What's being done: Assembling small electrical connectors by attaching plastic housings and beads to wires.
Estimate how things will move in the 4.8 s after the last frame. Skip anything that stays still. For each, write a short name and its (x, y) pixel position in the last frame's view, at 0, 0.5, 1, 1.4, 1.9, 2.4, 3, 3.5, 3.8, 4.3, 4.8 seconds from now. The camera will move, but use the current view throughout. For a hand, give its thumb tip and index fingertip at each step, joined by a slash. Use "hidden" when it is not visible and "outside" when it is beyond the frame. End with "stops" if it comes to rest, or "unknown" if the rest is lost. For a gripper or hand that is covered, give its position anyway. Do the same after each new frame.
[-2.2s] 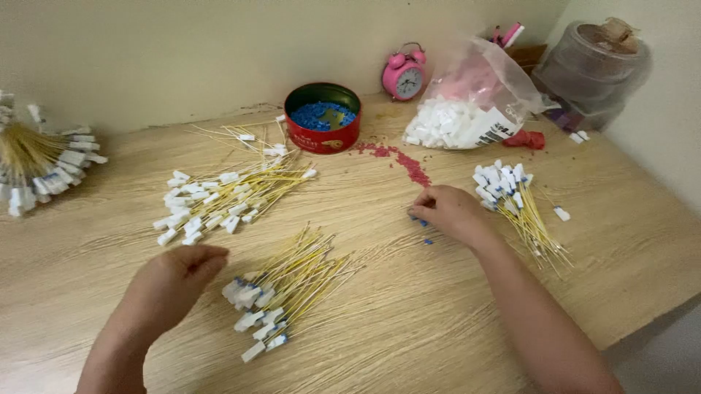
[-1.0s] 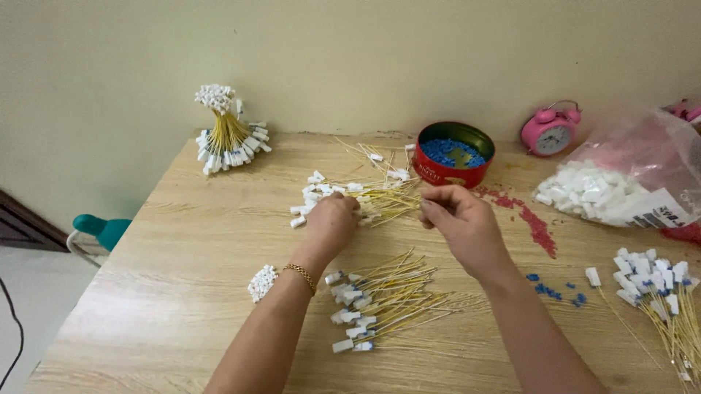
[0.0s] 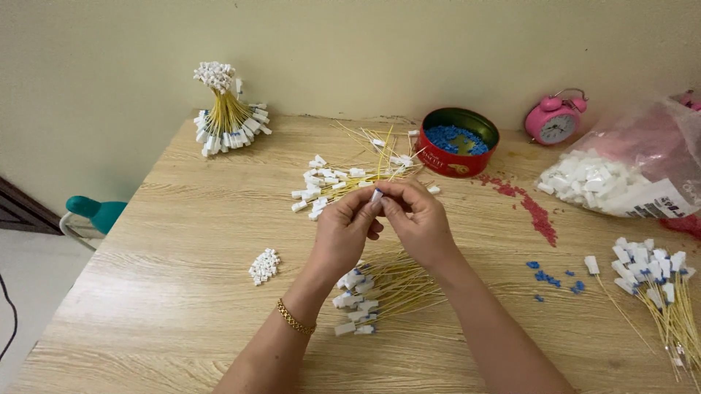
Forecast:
yellow wire pair with white connector: (376, 197) (372, 210) (335, 260) (335, 260) (335, 260) hidden hidden hidden hidden hidden hidden
yellow wire pair with white connector: hidden hidden hidden hidden hidden hidden (356, 192) (385, 193) (382, 193) (386, 194) (378, 193)
small blue plastic bead: (379, 192) (375, 207) hidden hidden hidden hidden hidden hidden hidden hidden hidden
small blue plastic bead: hidden hidden hidden hidden hidden (399, 185) (383, 193) (390, 188) (388, 187) (389, 186) (379, 188)
left hand: (378, 201)/(386, 194) (366, 211)/(369, 205) (339, 256)/(337, 246) (324, 238)/(322, 227) (341, 224)/(336, 213) (346, 214)/(339, 208) (354, 194)/(360, 190) (375, 201)/(381, 193) (376, 201)/(376, 187) (385, 202)/(382, 196) (375, 199)/(371, 195)
right hand: (384, 200)/(376, 187) (415, 208)/(411, 189) (545, 258)/(550, 257) (524, 261)/(531, 262) (463, 196)/(459, 202) (406, 186)/(397, 187) (392, 197)/(385, 188) (396, 191)/(390, 184) (397, 188)/(388, 183) (396, 189)/(388, 182) (389, 200)/(380, 186)

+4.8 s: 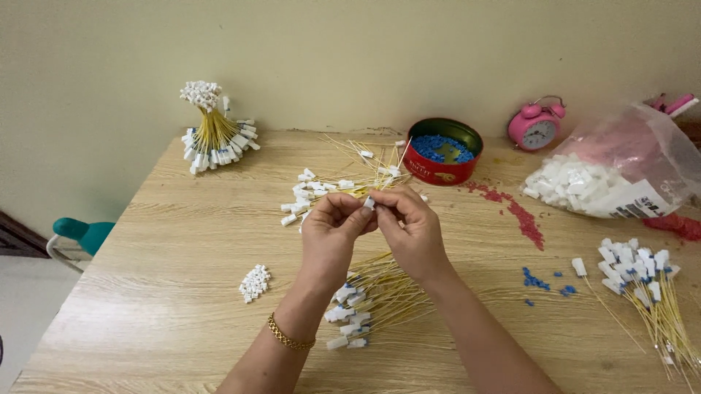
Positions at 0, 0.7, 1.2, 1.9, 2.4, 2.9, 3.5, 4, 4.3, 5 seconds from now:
yellow wire pair with white connector: (369, 204) (337, 271) (337, 271) hidden hidden hidden hidden hidden hidden hidden
yellow wire pair with white connector: hidden hidden hidden (357, 211) (359, 202) (391, 210) (378, 207) (342, 275) stops
small blue plastic bead: (370, 198) (341, 271) hidden hidden hidden hidden hidden hidden hidden hidden
small blue plastic bead: hidden hidden hidden (418, 199) (398, 198) (395, 202) (379, 202) hidden hidden hidden
left hand: (366, 210)/(362, 205) (334, 263)/(338, 257) (324, 236)/(324, 227) (362, 220)/(355, 217) (350, 204)/(357, 203) (394, 215)/(400, 209) (379, 212)/(385, 202) (346, 265)/(344, 259) (317, 243)/(313, 232) (316, 237)/(310, 224)
right hand: (379, 210)/(370, 196) (588, 277)/(588, 274) (556, 266)/(562, 268) (423, 205)/(418, 197) (404, 201)/(396, 192) (401, 203)/(394, 197) (388, 216)/(378, 198) (538, 234)/(538, 227) (564, 277)/(565, 273) (519, 282)/(526, 286)

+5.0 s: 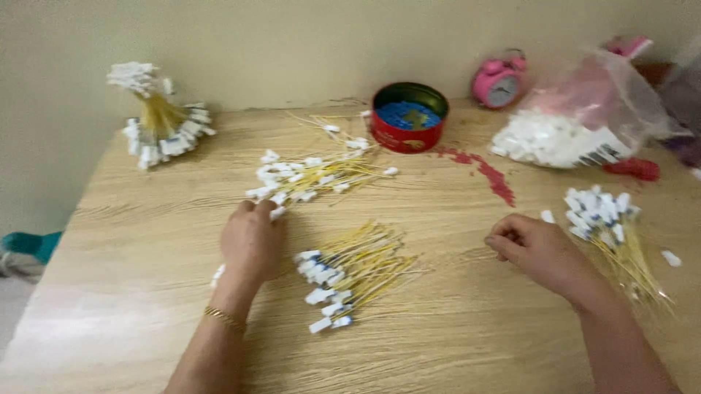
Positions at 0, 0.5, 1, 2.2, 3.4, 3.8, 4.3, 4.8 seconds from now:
yellow wire pair with white connector: (277, 212) (277, 199) (326, 190) (325, 196) hidden hidden hidden hidden
yellow wire pair with white connector: (391, 172) (391, 172) (391, 172) (391, 172) (391, 172) (395, 150) (403, 113) (350, 149)
small blue plastic bead: hidden (414, 171) (338, 193) (329, 194) hidden hidden hidden hidden
small blue plastic bead: hidden hidden hidden hidden (464, 147) (528, 79) (494, 93) (360, 148)
left hand: (280, 219)/(272, 207) (277, 212)/(273, 210) (323, 196)/(332, 191) (326, 209)/(322, 190) (380, 170)/(379, 165) (406, 176)/(394, 169) (408, 119)/(405, 110) (339, 156)/(342, 144)
right hand: (485, 240)/(492, 244) (420, 175)/(415, 165) (347, 198)/(340, 189) (367, 204)/(351, 183) (469, 152)/(473, 148) (520, 86)/(526, 72) (491, 100)/(492, 83) (364, 153)/(360, 146)

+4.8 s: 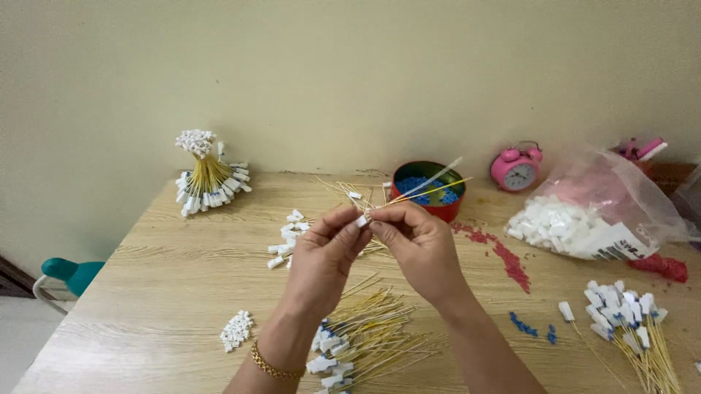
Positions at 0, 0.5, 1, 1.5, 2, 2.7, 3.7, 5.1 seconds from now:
yellow wire pair with white connector: (363, 220) (358, 235) (358, 232) (352, 230) (345, 300) (314, 308) hidden hidden
small blue plastic bead: (371, 220) (362, 228) (361, 227) (354, 224) (350, 298) hidden hidden hidden
left hand: (352, 225)/(356, 214) (359, 239)/(364, 227) (361, 240)/(364, 223) (351, 234)/(355, 223) (349, 294)/(352, 285) (288, 262)/(288, 255) (358, 259)/(356, 250) (354, 252)/(362, 251)
right hand: (375, 225)/(372, 219) (368, 230)/(364, 225) (366, 230)/(360, 221) (363, 235)/(352, 222) (488, 266)/(486, 264) (525, 288)/(533, 286) (513, 297)/(512, 293) (370, 250)/(366, 237)

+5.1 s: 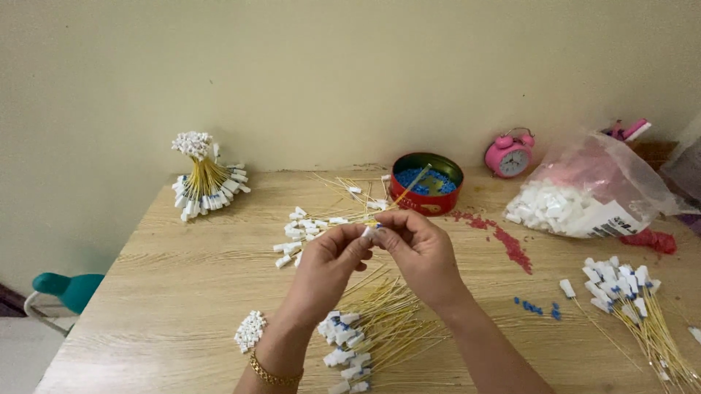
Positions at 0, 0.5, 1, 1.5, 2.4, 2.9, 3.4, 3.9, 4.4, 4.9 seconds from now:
yellow wire pair with white connector: (369, 232) (342, 220) (345, 216) (374, 229) (365, 243) (332, 300) hidden hidden hidden hidden
small blue plastic bead: (378, 225) (379, 225) (379, 228) (378, 223) (366, 242) hidden hidden hidden hidden hidden
small blue plastic bead: hidden hidden hidden hidden hidden hidden hidden hidden (373, 237) (388, 228)
left hand: (366, 237)/(372, 236) (341, 228)/(348, 224) (343, 222)/(349, 217) (375, 237)/(384, 225) (361, 250)/(361, 240) (344, 286)/(336, 288) (310, 257)/(306, 253) (346, 260)/(338, 256) (363, 234)/(363, 231) (373, 241)/(372, 222)
right hand: (381, 234)/(376, 222) (383, 229)/(377, 223) (383, 233)/(378, 225) (385, 228)/(380, 224) (399, 250)/(392, 237) (522, 287)/(523, 279) (527, 295)/(536, 296) (443, 247)/(444, 236) (377, 240)/(370, 234) (393, 231)/(387, 223)

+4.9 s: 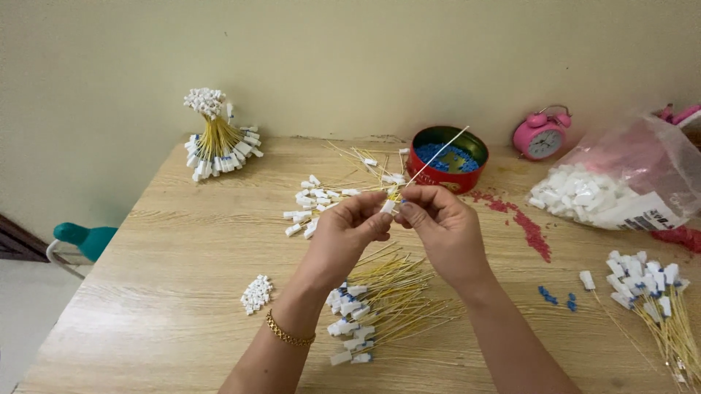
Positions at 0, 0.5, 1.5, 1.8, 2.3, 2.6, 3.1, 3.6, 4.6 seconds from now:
yellow wire pair with white connector: (388, 207) (391, 210) (374, 216) (344, 239) (332, 271) (332, 271) hidden hidden hidden
yellow wire pair with white connector: hidden hidden hidden hidden hidden hidden hidden (333, 220) (358, 207)
small blue plastic bead: (402, 202) (395, 204) (380, 215) (354, 238) hidden hidden hidden hidden hidden
small blue plastic bead: hidden hidden hidden hidden hidden hidden hidden (543, 271) (521, 275)
left hand: (385, 214)/(385, 195) (393, 217)/(397, 205) (374, 217)/(378, 208) (353, 243)/(352, 233) (311, 246)/(311, 237) (302, 238)/(304, 230) (328, 230)/(322, 230) (334, 230)/(321, 227) (346, 211)/(356, 209)
right hand: (407, 206)/(401, 197) (400, 206)/(394, 200) (391, 228)/(380, 204) (522, 241)/(520, 230) (536, 285)/(547, 287) (543, 282)/(555, 279) (544, 275)/(548, 267) (551, 275)/(543, 269) (529, 280)/(520, 270)

